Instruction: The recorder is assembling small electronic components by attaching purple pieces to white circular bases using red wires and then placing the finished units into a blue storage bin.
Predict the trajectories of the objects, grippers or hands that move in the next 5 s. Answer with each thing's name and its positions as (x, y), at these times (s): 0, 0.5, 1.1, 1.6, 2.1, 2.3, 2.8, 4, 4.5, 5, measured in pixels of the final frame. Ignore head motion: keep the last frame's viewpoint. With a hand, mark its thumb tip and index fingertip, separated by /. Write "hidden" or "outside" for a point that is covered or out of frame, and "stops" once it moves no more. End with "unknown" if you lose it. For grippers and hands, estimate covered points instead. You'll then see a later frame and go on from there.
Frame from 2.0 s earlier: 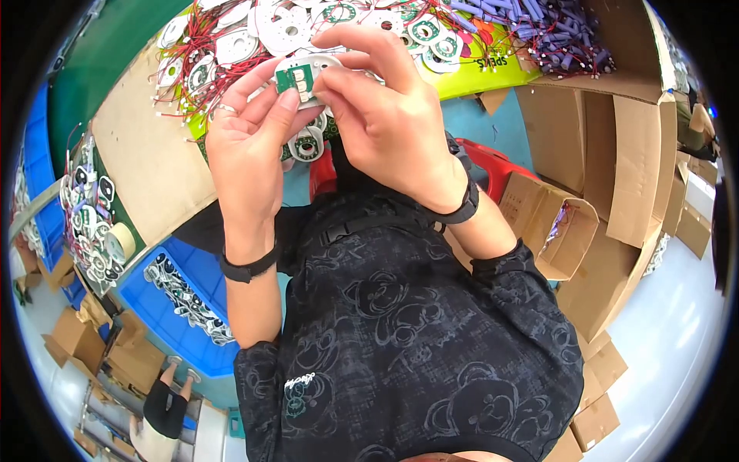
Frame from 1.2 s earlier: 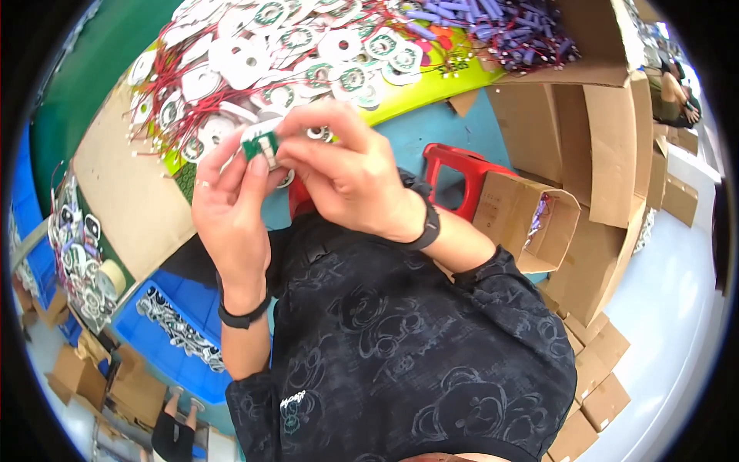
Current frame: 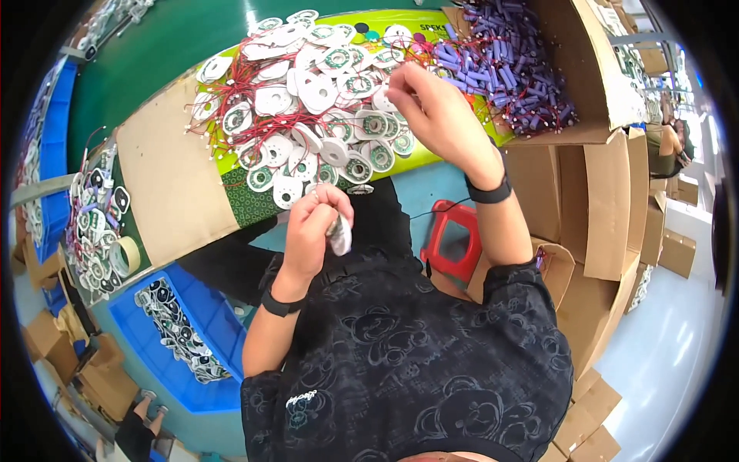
white base with square green circuit board: (339, 234) (329, 244) hidden hidden hidden hidden hidden (324, 165) (309, 207) (297, 211)
purple battery with wire: hidden (346, 247) hidden hidden hidden hidden hidden (334, 197) hidden hidden
white disc with center hole: hidden hidden hidden hidden (395, 64) (404, 57) outside (425, 120) (363, 113) (363, 113)
left hand: (332, 207)/(344, 213) (342, 200)/(351, 214) (358, 202)/(365, 214) (375, 208)/(378, 217) (365, 211)/(370, 221) (361, 198)/(368, 210) (334, 185)/(344, 197) (321, 99)/(346, 107) (322, 119)/(355, 147) (276, 191)/(270, 163)
right hand: (393, 95)/(399, 91) (395, 52)/(409, 36) outside (456, 62)/(455, 45) (408, 69)/(403, 59) (412, 63)/(401, 38) outside (434, 126)/(430, 111) (402, 143)/(394, 115) (318, 158)/(305, 140)

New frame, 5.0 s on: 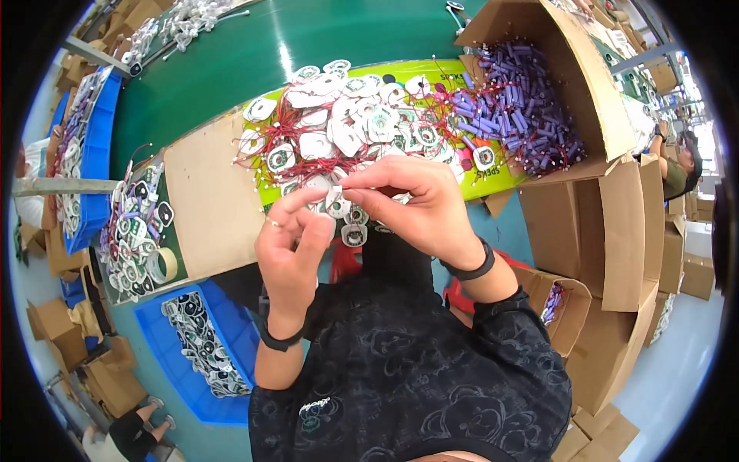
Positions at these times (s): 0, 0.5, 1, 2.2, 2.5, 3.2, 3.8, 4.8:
white base with square green circuit board: (337, 237) (327, 239) (319, 241) (328, 211) (324, 208) (325, 210) (320, 207) (323, 171)
purple battery with wire: hidden hidden (356, 227) (351, 224) (340, 229) (345, 235) (338, 228) (336, 219)
left hand: (322, 220)/(317, 197) (344, 222)/(340, 222) (266, 206)/(304, 225) (322, 213)/(313, 190) (317, 207)/(310, 187) (316, 207)/(313, 188) (316, 206)/(310, 185) (315, 171)/(308, 148)
right hand: (357, 197)/(347, 182) (365, 223)/(360, 213) (340, 272)/(333, 263) (350, 208)/(348, 199) (342, 203)/(341, 197) (342, 201)/(342, 197) (343, 199)/(336, 193) (354, 179)/(348, 159)

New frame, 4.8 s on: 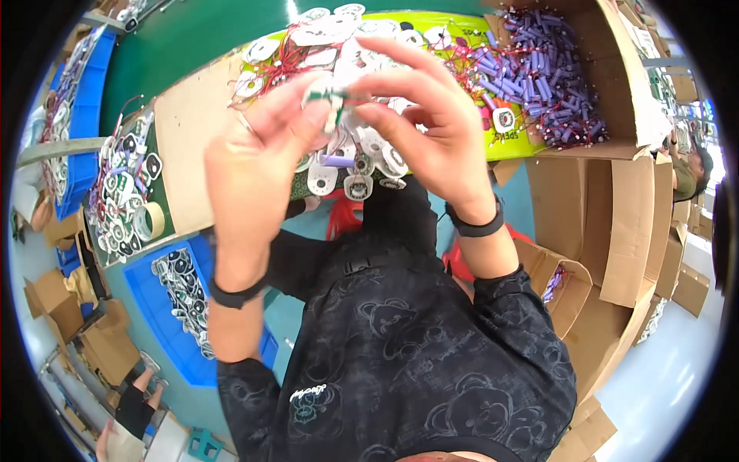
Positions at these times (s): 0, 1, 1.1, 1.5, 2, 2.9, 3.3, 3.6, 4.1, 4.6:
white base with square green circuit board: (327, 102) outside outside outside outside hidden hidden hidden hidden hidden
purple battery with wire: (338, 162) outside outside outside outside hidden hidden hidden hidden hidden
bunch of white discs with red wires: (309, 55) (309, 55) (309, 55) (309, 55) (290, 65) (291, 63) (294, 61) (294, 62) stops
left hand: (318, 101)/(311, 77) outside outside (262, 62)/(260, 57) (278, 69)/(280, 65) (281, 71)/(283, 58) (277, 59)/(284, 60) (277, 58)/(285, 58) (279, 62)/(283, 58) (290, 68)/(295, 51)
right hand: (364, 113)/(359, 87) (429, 154)/(424, 145) (434, 146)/(431, 136) (346, 95)/(340, 87) (293, 68)/(294, 64) (302, 70)/(300, 63) (292, 101)/(290, 96) (295, 74)/(302, 68) (295, 66)/(297, 64) (303, 61)/(305, 62)

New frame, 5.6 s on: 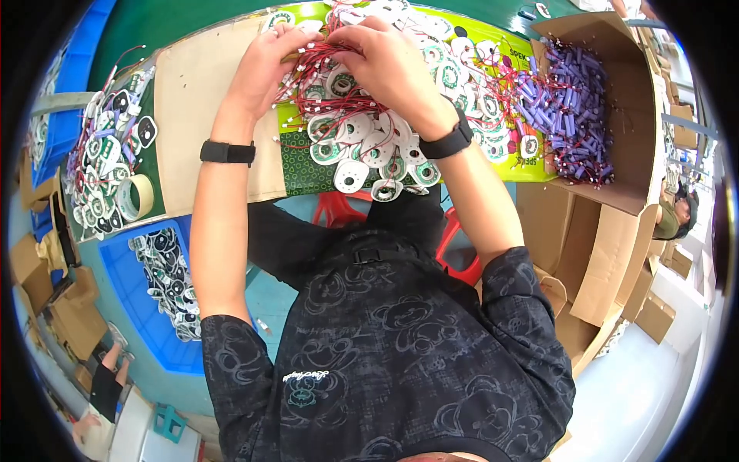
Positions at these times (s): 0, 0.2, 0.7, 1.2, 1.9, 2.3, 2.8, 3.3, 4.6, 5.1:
bunch of white discs with red wires: (326, 58) (323, 56) (334, 50) (327, 41) (327, 42) (324, 41) (332, 39) (314, 45) (333, 46) (288, 65)
left hand: (300, 30)/(309, 35) (289, 40)/(291, 45) (281, 28)/(284, 22) (306, 45)/(304, 33) (294, 51)/(294, 36) (288, 40)/(296, 44) (306, 46)/(294, 34) (273, 41)/(282, 43) (335, 14)/outside (270, 55)/(274, 41)
right hand: (344, 51)/(341, 41) (352, 53)/(352, 43) (401, 29)/(393, 32) (354, 49)/(353, 41) (373, 33)/(362, 20) (344, 40)/(344, 30) (360, 26)/(357, 21) (344, 32)/(350, 24) (408, 92)/(405, 68) (481, 131)/(489, 114)

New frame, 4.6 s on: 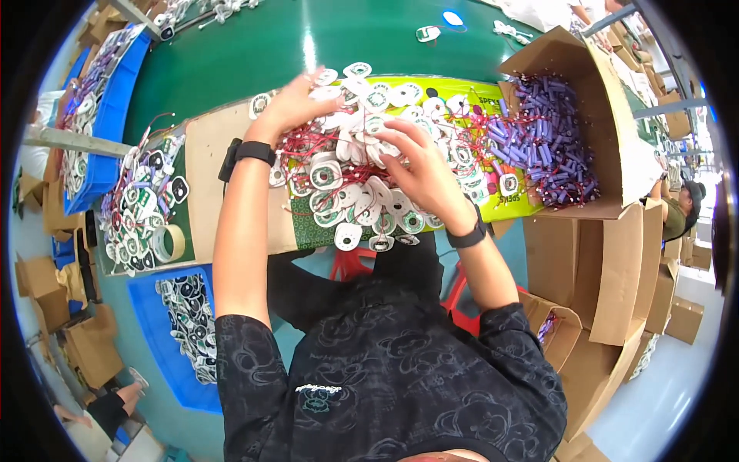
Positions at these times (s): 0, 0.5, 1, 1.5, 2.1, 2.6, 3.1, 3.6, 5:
bunch of white discs with red wires: (329, 121) (296, 138) stops
white base with square green circuit board: (179, 188) (179, 188) (179, 188) (179, 188) (179, 188) (178, 187) (230, 219) (392, 266) (383, 220)
purple battery with wire: hidden hidden hidden hidden (541, 156) (543, 150) (538, 152) (543, 170) (487, 152)
left hand: (328, 94)/(316, 76) (280, 132)/(283, 119) (266, 248)/(254, 233) (391, 261)/(405, 255) (180, 249)/(174, 240) (186, 192)/(178, 181) (215, 224)/(222, 200) (394, 275)/(393, 247) (393, 214)/(399, 194)
right hand: (386, 156)/(380, 136) (456, 178)/(462, 162) (412, 256)/(423, 238) (509, 156)/(511, 145) (539, 157)/(544, 150) (539, 153)/(542, 145) (533, 154)/(539, 151) (539, 167)/(543, 165) (504, 141)/(490, 118)

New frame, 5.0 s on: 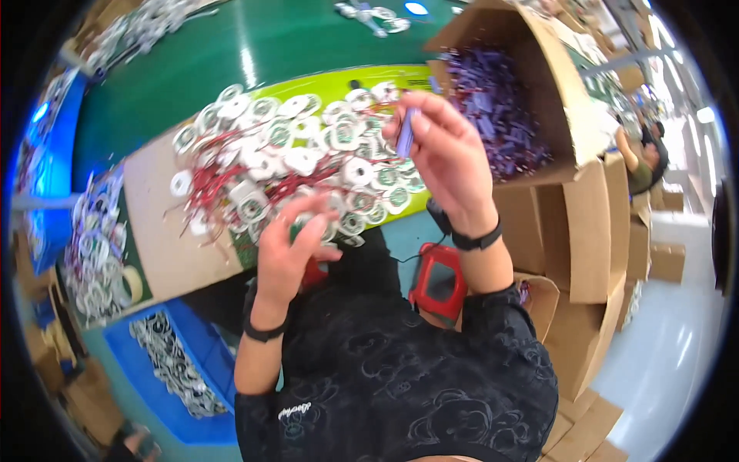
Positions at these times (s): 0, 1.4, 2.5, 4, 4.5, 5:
white base with square green circuit board: (309, 229) hidden (299, 206) (291, 199) (286, 201) (284, 204)
left hand: (319, 220)/(324, 197) (309, 216)/(308, 221) (290, 207)/(283, 187) (277, 204)/(272, 183) (280, 203)/(268, 184) (280, 207)/(264, 185)
right hand: (422, 119)/(403, 98) (327, 221)/(326, 209) (320, 214)/(318, 211) (311, 205)/(315, 200) (309, 205)/(312, 201) (304, 212)/(306, 206)

